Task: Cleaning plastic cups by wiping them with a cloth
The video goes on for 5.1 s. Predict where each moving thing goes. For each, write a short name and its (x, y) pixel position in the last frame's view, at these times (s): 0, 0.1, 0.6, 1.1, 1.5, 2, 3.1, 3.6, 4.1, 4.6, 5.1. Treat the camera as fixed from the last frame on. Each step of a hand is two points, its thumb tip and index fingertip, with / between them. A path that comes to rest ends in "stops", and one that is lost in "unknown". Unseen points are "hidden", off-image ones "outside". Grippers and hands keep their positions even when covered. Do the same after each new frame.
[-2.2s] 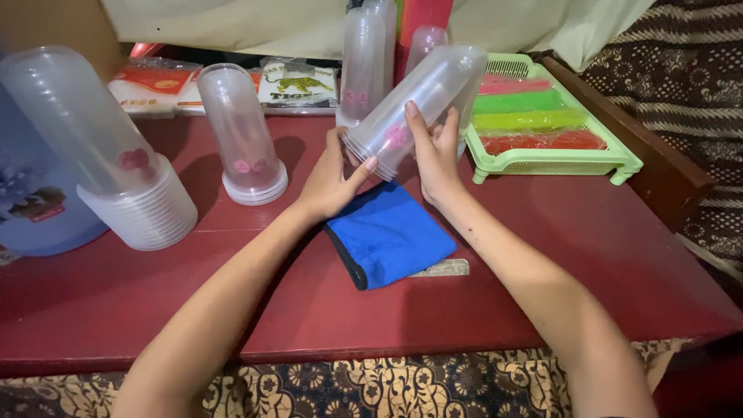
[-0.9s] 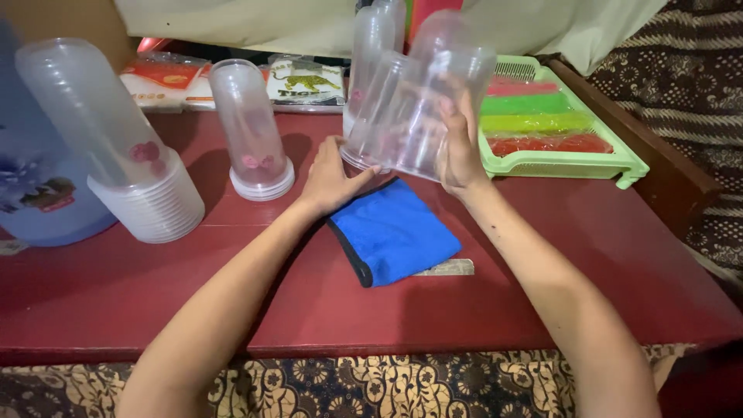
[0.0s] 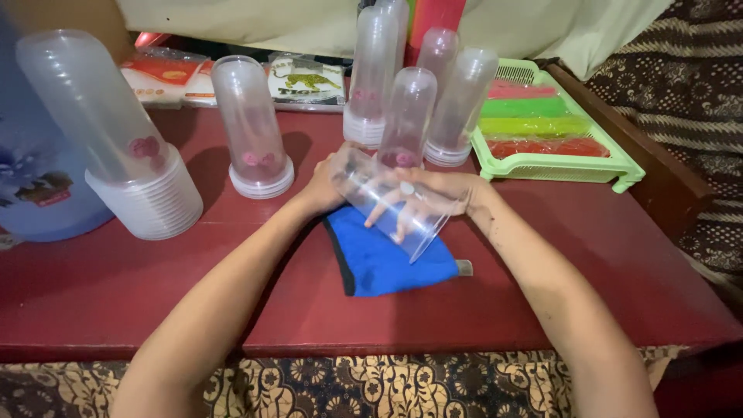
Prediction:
clear plastic cup: (392, 203) (391, 206) (391, 148) (307, 93) (342, 118) (346, 101) (388, 152) (390, 141) (401, 148) (402, 140) (400, 155)
blue cloth with black trim: (389, 253) (389, 253) (389, 253) (389, 253) (388, 234) (426, 174) (422, 146) (422, 158) (424, 160) (415, 168) (422, 170)
left hand: (374, 177)/(367, 149) (376, 174)/(369, 152) (373, 156)/(369, 102) (343, 126)/(276, 79) (346, 115)/(335, 106) (328, 97)/(358, 87) (361, 119)/(400, 118) (361, 122)/(409, 139) (388, 126)/(380, 114) (409, 128)/(401, 105) (390, 130)/(375, 108)
right hand: (397, 170)/(363, 184) (396, 173)/(356, 198) (418, 108)/(368, 156) (349, 265)/(330, 214) (363, 266)/(334, 242) (433, 130)/(425, 137) (423, 140)/(445, 99) (431, 154)/(442, 114) (445, 150)/(450, 107) (429, 150)/(444, 115) (444, 151)/(439, 118)

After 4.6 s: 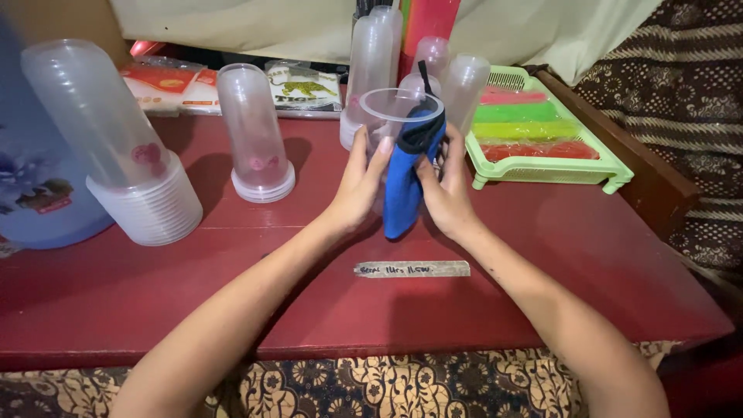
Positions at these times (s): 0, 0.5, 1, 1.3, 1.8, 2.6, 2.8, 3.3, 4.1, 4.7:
clear plastic cup: (397, 145) (395, 160) (402, 160) (401, 155) (405, 149) (413, 144) (406, 146) (406, 152) (386, 146) (377, 128)
blue cloth with black trim: (410, 172) (418, 174) (427, 170) (421, 170) (423, 166) (432, 161) (426, 165) (428, 162) (407, 162) (380, 181)
left hand: (403, 133)/(395, 111) (385, 136)/(370, 115) (409, 152)/(373, 118) (408, 156)/(383, 124) (413, 157)/(384, 120) (408, 154)/(390, 130) (407, 157)/(385, 135) (403, 147)/(396, 135) (364, 137)/(384, 138) (366, 144)/(375, 144)
right hand: (423, 154)/(437, 120) (438, 155)/(432, 124) (449, 142)/(441, 111) (443, 143)/(434, 116) (446, 146)/(442, 115) (454, 135)/(442, 111) (439, 141)/(440, 119) (440, 137)/(437, 121) (409, 162)/(429, 116) (362, 231)/(352, 183)

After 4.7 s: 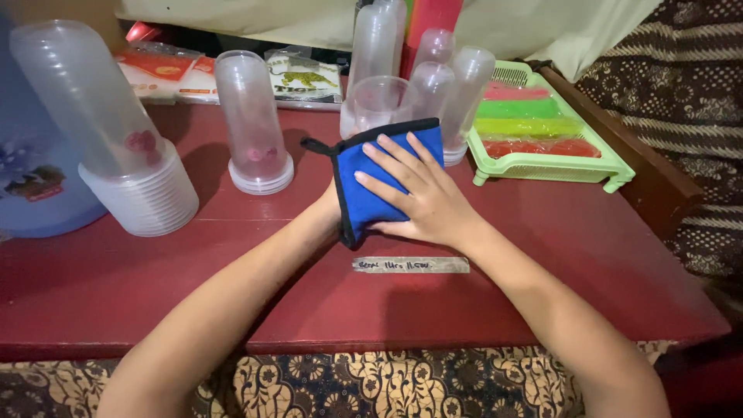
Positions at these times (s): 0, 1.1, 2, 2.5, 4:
clear plastic cup: (381, 122) (384, 126) (413, 155) (411, 170) (385, 177)
blue cloth with black trim: (383, 176) (394, 176) (448, 146) (434, 153) (424, 179)
left hand: (369, 139)/(377, 139) (360, 132)/(386, 144) (415, 189)/(414, 131) (403, 206)/(403, 152) (359, 147)/(366, 179)
right hand: (364, 228)/(355, 179) (401, 231)/(380, 153) (445, 158)/(446, 85) (434, 160)/(443, 102) (418, 253)/(426, 141)

